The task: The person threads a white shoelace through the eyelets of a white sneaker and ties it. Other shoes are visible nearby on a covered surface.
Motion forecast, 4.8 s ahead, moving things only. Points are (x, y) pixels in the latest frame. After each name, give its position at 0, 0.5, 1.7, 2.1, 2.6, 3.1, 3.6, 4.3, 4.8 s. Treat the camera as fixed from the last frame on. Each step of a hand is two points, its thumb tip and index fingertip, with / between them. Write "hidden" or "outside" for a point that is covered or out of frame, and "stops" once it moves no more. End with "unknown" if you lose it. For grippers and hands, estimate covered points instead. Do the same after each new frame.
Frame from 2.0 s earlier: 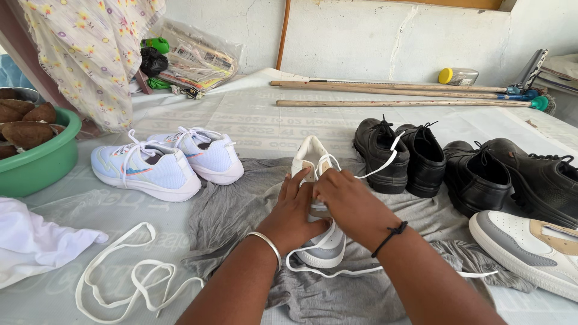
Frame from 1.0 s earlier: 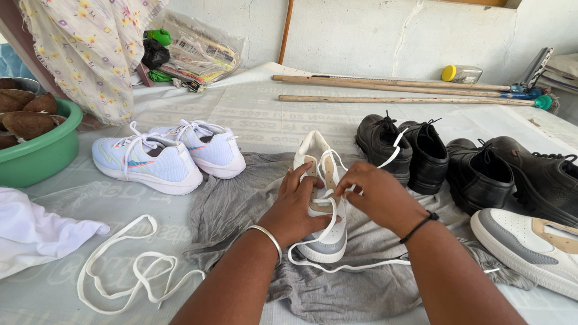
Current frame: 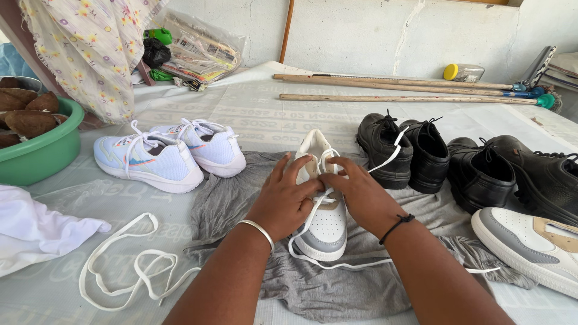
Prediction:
white shoelace: (320, 199) (323, 198) (324, 198) (322, 198) (326, 200) (366, 180) (368, 207) (333, 201) (330, 200)
left hand: (306, 198)/(317, 189) (307, 196)/(311, 186) (319, 191)/(327, 189) (311, 190)/(322, 186) (307, 194)/(307, 205) (321, 204)/(331, 198) (311, 188)/(314, 184) (301, 190)/(301, 179) (293, 182)/(291, 176)
right hand: (343, 189)/(322, 177) (347, 188)/(330, 176) (318, 173)/(319, 173) (323, 162)/(327, 158) (351, 235)/(347, 225) (418, 148)/(410, 152) (543, 150)/(539, 146) (324, 191)/(324, 176) (316, 169)/(321, 179)

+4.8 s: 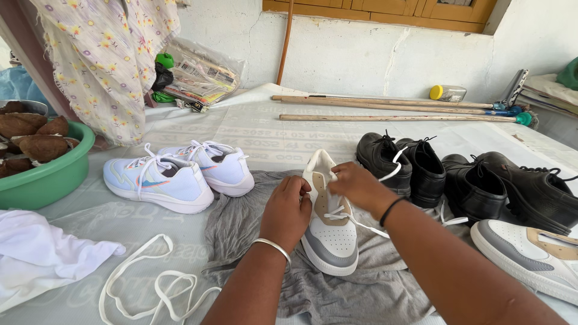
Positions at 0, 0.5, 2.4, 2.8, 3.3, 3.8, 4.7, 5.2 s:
white shoelace: (341, 213) (318, 188) (304, 204) (383, 212) (355, 209) (346, 194) (334, 211) (321, 212)
left hand: (307, 197)/(305, 191) (329, 194)/(327, 193) (117, 39)/(164, 73) (408, 134)/(391, 102) (312, 205)/(311, 194) (302, 178)/(310, 180) (302, 176)/(311, 174) (290, 175)/(296, 185)
right hand: (328, 184)/(332, 193) (273, 166)/(262, 165) (340, 197)/(332, 188) (431, 163)/(418, 156) (354, 224)/(354, 212) (437, 149)/(428, 144) (335, 191)/(335, 189) (341, 193)/(337, 190)

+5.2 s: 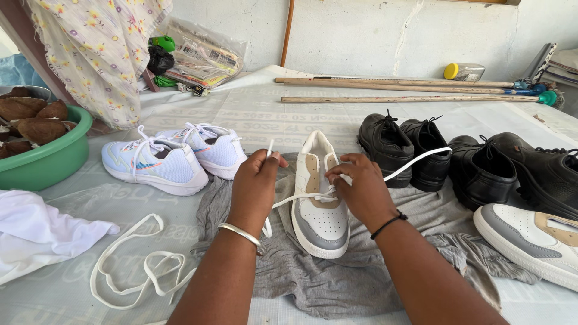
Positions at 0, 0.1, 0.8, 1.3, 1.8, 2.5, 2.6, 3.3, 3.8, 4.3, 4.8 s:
left hand: (279, 157)/(285, 168) (283, 161)/(288, 173) (303, 188)/(303, 202) (304, 185)/(302, 201) (304, 185)/(299, 198) (308, 183)/(308, 195) (310, 184)/(308, 195) (312, 190)/(306, 196) (315, 190)/(308, 195) (312, 181)/(304, 181) (310, 181)/(307, 191)
right hand: (334, 177)/(329, 173) (331, 180)/(326, 175) (326, 185)/(320, 182) (324, 190)/(320, 184) (322, 193)/(320, 185) (321, 194)/(319, 185) (322, 194)/(319, 184) (320, 196)/(318, 185) (320, 198)/(318, 187) (321, 188)/(319, 187) (320, 188)/(318, 186)

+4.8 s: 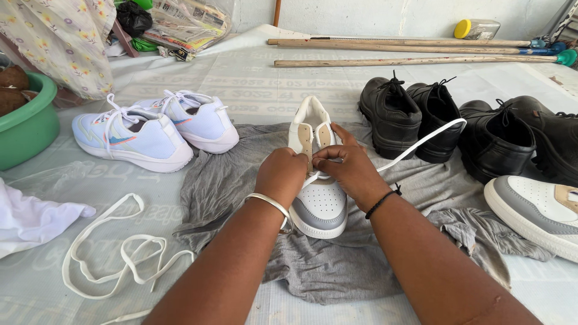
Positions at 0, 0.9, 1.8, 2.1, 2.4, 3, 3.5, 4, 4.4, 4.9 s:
white shoelace: (312, 179) (309, 181) (311, 178) (315, 181) (340, 145) (323, 165) (312, 177) (330, 157) (345, 156) (320, 177)
left hand: (303, 158)/(300, 168) (299, 158)/(295, 163) (305, 162)/(302, 149) (316, 178)/(314, 146) (310, 175)/(313, 154) (287, 154)/(313, 147) (288, 159)/(309, 145) (295, 169)/(311, 155) (293, 170)/(313, 159) (298, 173)/(307, 142)
right hand: (314, 165)/(313, 163) (317, 172)/(313, 161) (315, 168)/(315, 159) (318, 168)/(317, 159) (379, 123)/(379, 121) (331, 153)/(328, 141) (317, 162)/(317, 160) (358, 118)/(357, 116) (420, 109)/(421, 104) (322, 167)/(319, 159)

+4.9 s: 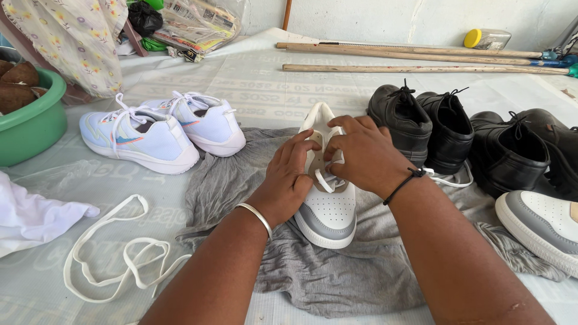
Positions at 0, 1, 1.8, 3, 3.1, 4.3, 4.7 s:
white shoelace: (330, 183) (343, 161) (336, 167) (352, 164) (356, 156) (392, 138) (357, 167)
left hand: (308, 178)/(317, 146) (309, 176)/(323, 128) (314, 176)/(321, 149) (321, 172)/(322, 164) (324, 172)/(322, 166) (328, 167)/(326, 162) (324, 162)/(321, 159)
right hand: (332, 172)/(329, 164) (367, 117)/(367, 118) (348, 150)/(326, 136) (366, 136)/(361, 131) (387, 122)/(378, 117) unknown

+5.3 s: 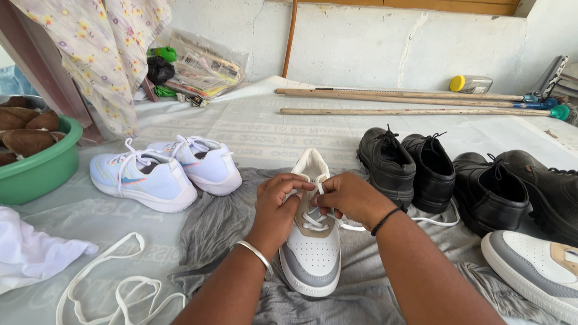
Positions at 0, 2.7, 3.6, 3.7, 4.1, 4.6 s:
white shoelace: (318, 212) (354, 227) (335, 226) (336, 221) (327, 220) (332, 225)
left hand: (299, 197)/(312, 189) (306, 209)/(313, 203) (314, 212)/(317, 206) (315, 211)/(317, 204) (315, 214)/(318, 204) (311, 211)/(314, 203)
right hand: (313, 202)/(317, 210) (558, 109)/(547, 98) (333, 202)/(332, 197) (333, 203)/(332, 196) (331, 207)/(335, 205) (322, 199)/(335, 205)

